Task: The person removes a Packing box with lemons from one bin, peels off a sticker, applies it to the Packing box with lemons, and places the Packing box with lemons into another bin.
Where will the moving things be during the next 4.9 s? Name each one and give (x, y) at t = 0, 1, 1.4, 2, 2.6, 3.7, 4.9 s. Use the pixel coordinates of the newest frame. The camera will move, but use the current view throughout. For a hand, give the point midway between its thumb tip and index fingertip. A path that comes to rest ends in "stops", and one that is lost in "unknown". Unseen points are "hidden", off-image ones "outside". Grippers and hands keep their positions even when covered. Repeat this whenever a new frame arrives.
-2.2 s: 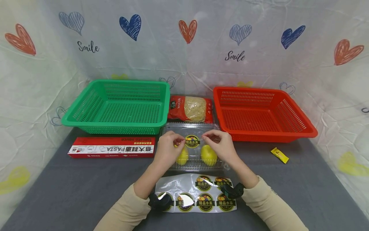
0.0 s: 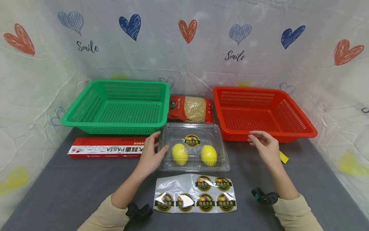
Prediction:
clear plastic box with two lemons: (193, 147) (193, 147) (193, 147) (193, 147) (193, 147) (193, 151) (194, 156)
right hand: (249, 135) (266, 137) (268, 136) (271, 132) stops

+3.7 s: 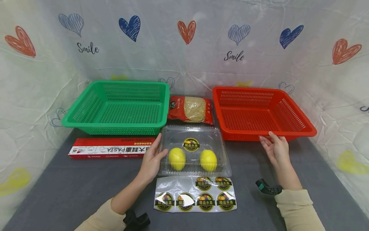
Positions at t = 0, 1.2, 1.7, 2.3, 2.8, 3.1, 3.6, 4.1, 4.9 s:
clear plastic box with two lemons: (193, 151) (194, 155) (195, 147) (204, 130) (214, 120) (220, 114) (224, 112) (231, 109) (242, 107)
round black and gold fruit sticker: (191, 144) (193, 146) (194, 137) (203, 122) (212, 110) (218, 105) (222, 103) (229, 100) (241, 98)
left hand: (163, 141) (161, 139) (160, 131) (170, 115) (180, 105) (187, 101) (192, 99) (200, 96) (214, 92)

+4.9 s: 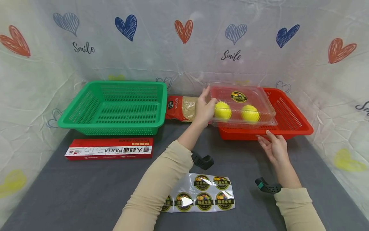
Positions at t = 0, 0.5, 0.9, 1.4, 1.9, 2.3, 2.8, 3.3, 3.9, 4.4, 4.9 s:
clear plastic box with two lemons: (240, 106) (247, 103) (253, 104) (252, 107) (251, 109) (250, 111) (247, 112) (248, 112) (249, 113) stops
round black and gold fruit sticker: (239, 97) (245, 95) (252, 96) (251, 100) (250, 103) (249, 106) (250, 109) stops
left hand: (211, 92) (218, 91) (225, 92) (226, 96) (226, 99) (226, 101) (233, 103) (235, 104) (237, 113) (236, 116) (235, 116)

